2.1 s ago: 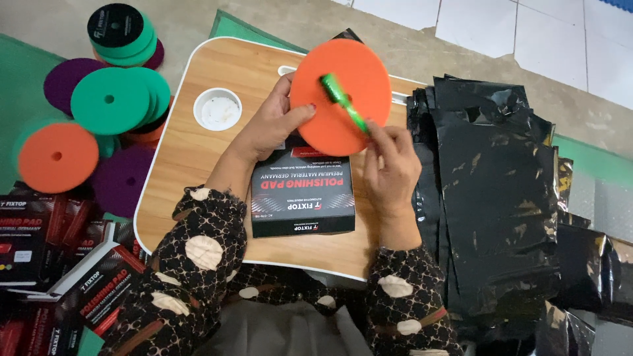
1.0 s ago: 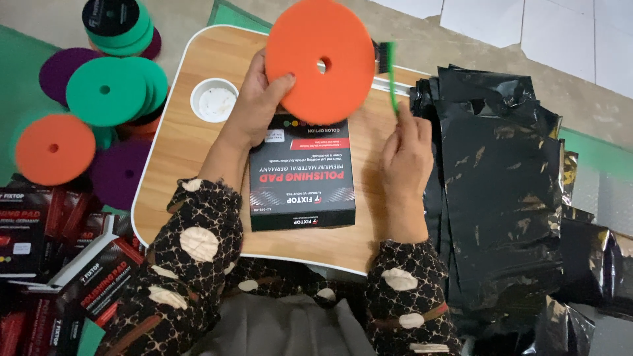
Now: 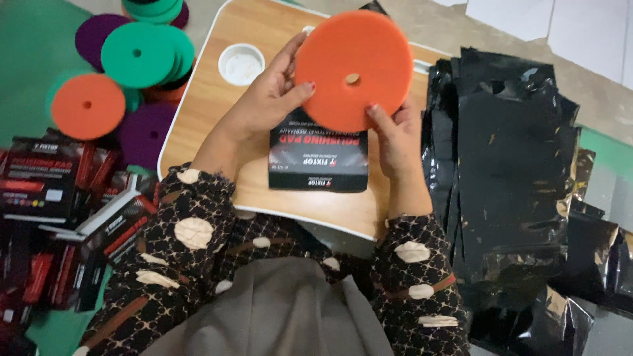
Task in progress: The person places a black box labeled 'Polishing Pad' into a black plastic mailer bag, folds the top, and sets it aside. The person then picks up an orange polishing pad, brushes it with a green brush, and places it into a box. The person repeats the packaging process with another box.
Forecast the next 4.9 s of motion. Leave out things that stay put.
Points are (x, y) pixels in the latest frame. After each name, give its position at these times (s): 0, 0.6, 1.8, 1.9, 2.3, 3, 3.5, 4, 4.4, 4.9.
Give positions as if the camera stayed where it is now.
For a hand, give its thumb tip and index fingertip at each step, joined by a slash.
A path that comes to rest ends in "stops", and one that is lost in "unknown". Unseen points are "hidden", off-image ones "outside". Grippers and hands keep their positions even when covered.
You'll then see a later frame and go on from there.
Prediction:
orange foam polishing pad: (353, 72) (378, 129) (478, 133) (404, 131) (355, 104) (373, 132) (367, 145) (342, 151) stops
green brush with black bristles: (395, 82) (383, 117) stops
black Polishing Pad box: (318, 148) (312, 139) (315, 156) (316, 177) (339, 164) (347, 172) (350, 177) (349, 175) (350, 164) (348, 162)
left hand: (313, 89)/(307, 38) (289, 194)/(296, 158) (279, 125)/(259, 124) (289, 121)/(268, 104) (290, 121)/(279, 105) (291, 130)/(302, 98) (287, 142)/(300, 114) (294, 152)/(303, 114) (295, 145)/(306, 116) (305, 153)/(310, 127)
right hand: (372, 108)/(384, 86) (390, 156)/(398, 143) (455, 207)/(514, 166) (416, 198)/(462, 155) (405, 153)/(448, 113) (432, 159)/(451, 107) (425, 163)/(427, 110) (395, 160)/(376, 130) (380, 181)/(374, 150) (359, 185)/(368, 161)

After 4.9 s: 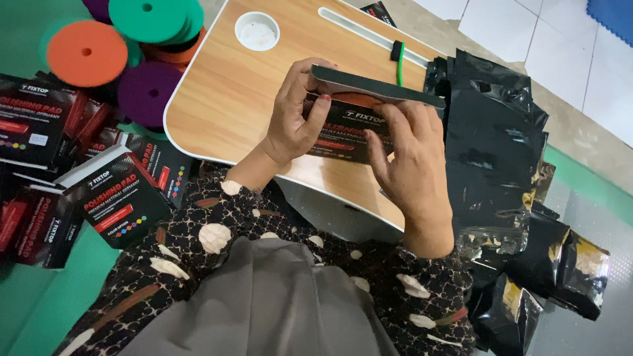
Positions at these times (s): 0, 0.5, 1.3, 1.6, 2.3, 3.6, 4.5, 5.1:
orange foam polishing pad: (355, 100) (363, 90) hidden hidden hidden hidden hidden hidden
black Polishing Pad box: (354, 121) hidden (339, 90) (328, 80) (326, 78) (354, 114) (356, 123) (356, 123)
black plastic mailer bag: (490, 163) (490, 163) (490, 163) (490, 163) (490, 163) (490, 163) (499, 174) (437, 169)
left hand: (324, 95)/(331, 72) (339, 67)/(332, 56) (323, 75)/(333, 63) (323, 75)/(330, 69) (316, 81)/(323, 75) (319, 64)/(319, 61) (360, 118)/(364, 109) (376, 109)/(357, 28)
right hand: (369, 130)/(380, 108) (390, 129)/(393, 115) (406, 112)/(400, 103) (402, 113)/(395, 105) (405, 123)/(397, 113) (445, 169)/(461, 158) (457, 168)/(459, 171) (477, 181)/(473, 172)

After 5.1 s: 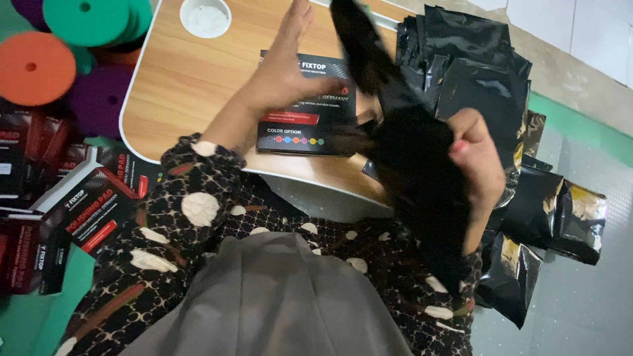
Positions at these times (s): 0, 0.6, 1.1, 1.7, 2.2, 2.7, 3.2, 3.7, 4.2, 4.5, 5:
black Polishing Pad box: (308, 104) (308, 104) (308, 104) (308, 104) (308, 104) (308, 104) (308, 104) (308, 104) (308, 104) (310, 100) (338, 93)
black plastic mailer bag: (408, 143) (294, 72) (247, 63) (227, 64) (246, 67) (241, 64) (235, 60) (237, 54) (216, 54) (218, 58) (222, 63)
left hand: (343, 84)/outside (226, 19)/outside (182, 14)/outside (271, 73)/(271, 52) (303, 113)/(307, 101) (306, 110)/(303, 108) (299, 100)/(298, 105) (259, 58)/(261, 43) (276, 97)/(277, 64) (284, 109)/(287, 83) (277, 98)/(277, 76)
right hand: (454, 148)/(451, 138) (406, 46)/(373, 43) (336, 82)/(344, 58) (343, 83)/(349, 67) (338, 80)/(357, 66) (325, 93)/(341, 79) (317, 96)/(329, 78) (341, 109)/(353, 88) (349, 103)/(368, 89) (337, 114)/(344, 105) (386, 126)/(404, 101)

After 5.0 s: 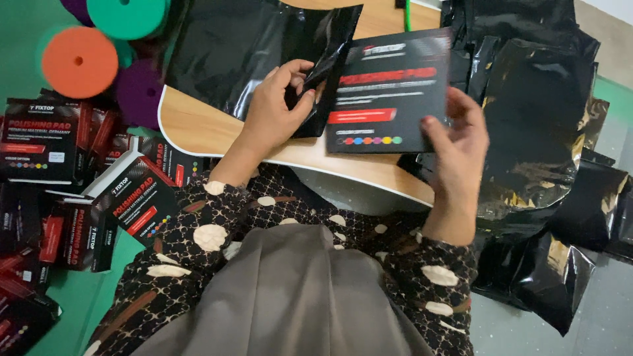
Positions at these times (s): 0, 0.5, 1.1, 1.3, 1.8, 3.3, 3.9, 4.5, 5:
black Polishing Pad box: (388, 93) (412, 108) (389, 128) (381, 134) (373, 148) (367, 152) (363, 156) (361, 156) (358, 158)
black plastic mailer bag: (257, 57) (260, 58) (267, 63) (268, 63) (267, 65) (252, 54) (250, 55) (250, 51) (268, 50)
left hand: (310, 91)/(311, 68) (309, 91)/(313, 64) (322, 101)/(330, 77) (323, 97)/(329, 74) (343, 97)/(345, 73) (351, 69)/(347, 76) (330, 70)/(338, 73) (335, 70)/(342, 75) (366, 97)/(366, 101)
right hand: (428, 121)/(449, 93) (457, 136)/(477, 110) (427, 139)/(438, 113) (419, 140)/(425, 116) (414, 138)/(408, 119) (401, 142)/(395, 123) (400, 145)/(393, 125) (393, 142)/(386, 124) (392, 139)/(383, 119)

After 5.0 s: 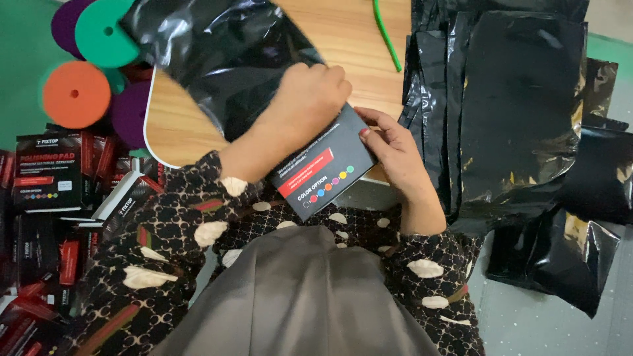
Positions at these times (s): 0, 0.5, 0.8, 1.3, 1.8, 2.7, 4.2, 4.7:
black Polishing Pad box: (318, 156) (316, 150) (301, 153) (296, 142) (294, 130) (297, 138) (316, 144) (319, 144)
black plastic mailer bag: (229, 61) (274, 58) (269, 65) (273, 63) (287, 54) (281, 56) (294, 57) (293, 59)
left hand: (334, 94)/(335, 98) (298, 137)/(282, 102) (282, 172)/(255, 125) (275, 167)/(253, 124) (247, 128)/(235, 103) (242, 132)/(243, 127) (255, 136)/(250, 134) (257, 139)/(252, 139)
right hand: (365, 133)/(355, 114) (361, 138)/(366, 105) (335, 198)/(325, 121) (325, 183)/(314, 119) (318, 179)/(319, 116) (332, 175)/(325, 120) (340, 184)/(305, 143) (344, 184)/(312, 142)

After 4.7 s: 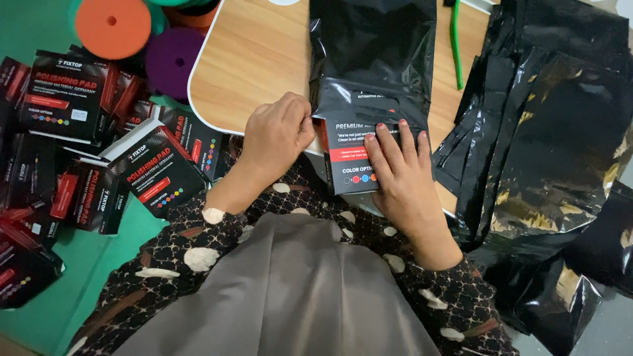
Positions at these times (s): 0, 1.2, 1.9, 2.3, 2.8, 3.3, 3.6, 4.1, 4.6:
black Polishing Pad box: (368, 140) (381, 139) (379, 142) (382, 145) (380, 145) (380, 141) (389, 141) (381, 142) (379, 146)
black plastic mailer bag: (372, 47) (380, 50) (377, 48) (379, 50) (377, 48) (379, 48) (386, 44) (367, 45) (359, 47)
left hand: (310, 119)/(305, 119) (327, 114)/(324, 108) (338, 116)/(338, 95) (341, 106)/(338, 118) (322, 113)/(329, 97) (328, 121)/(336, 123) (320, 96)/(316, 78) (328, 105)/(323, 72) (329, 115)/(304, 72)
right hand: (379, 186)/(365, 137) (387, 187)/(375, 137) (387, 186)/(370, 141) (387, 185)/(375, 140) (382, 185)/(371, 144) (382, 177)/(374, 137) (392, 182)/(389, 137) (374, 189)/(372, 142) (376, 190)/(366, 146)

